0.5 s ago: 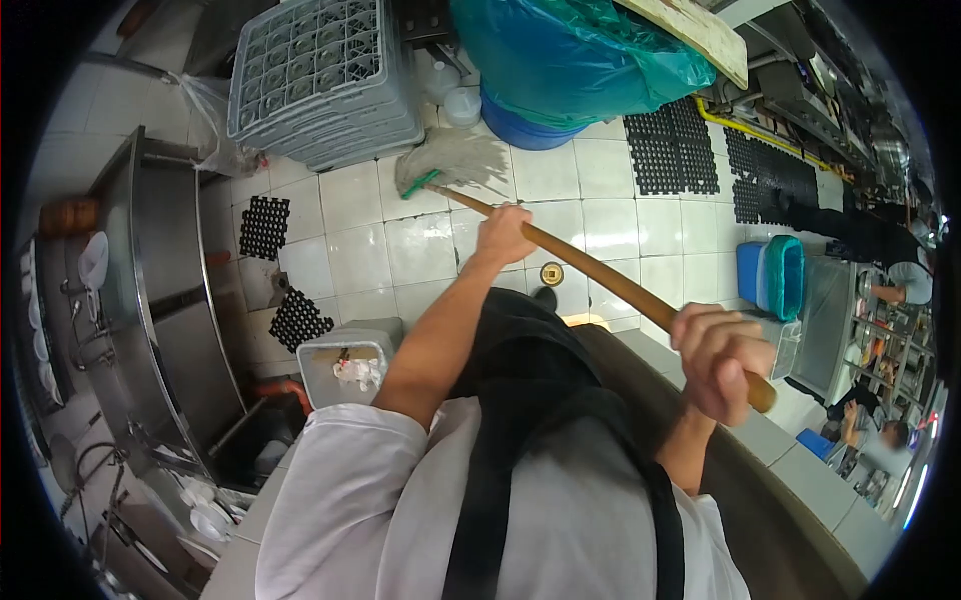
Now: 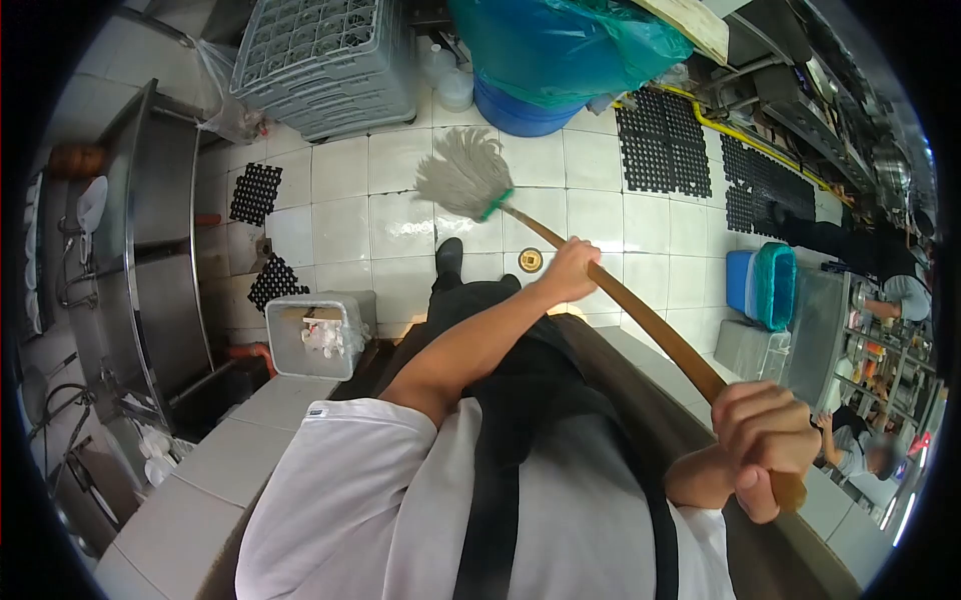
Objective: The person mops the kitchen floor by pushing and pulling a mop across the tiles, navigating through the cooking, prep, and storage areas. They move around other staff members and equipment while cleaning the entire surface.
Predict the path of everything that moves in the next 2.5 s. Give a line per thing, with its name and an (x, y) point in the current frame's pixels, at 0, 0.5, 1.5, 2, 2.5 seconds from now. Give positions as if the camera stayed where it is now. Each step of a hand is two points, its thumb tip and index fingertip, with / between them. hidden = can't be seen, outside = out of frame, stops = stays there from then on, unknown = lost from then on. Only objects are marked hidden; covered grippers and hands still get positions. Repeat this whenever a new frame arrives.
wooden-handled string mop: (595, 273) (632, 339) (265, 246) (409, 226) (579, 222)
left hand: (601, 272)/(586, 271) (632, 339)/(629, 337) (317, 223)/(314, 219) (466, 212)/(453, 204) (582, 227)/(577, 217)
right hand: (745, 475)/(757, 462) (775, 523)/(782, 499) (193, 327)/(235, 321) (566, 246)/(614, 238) (839, 168)/(823, 162)

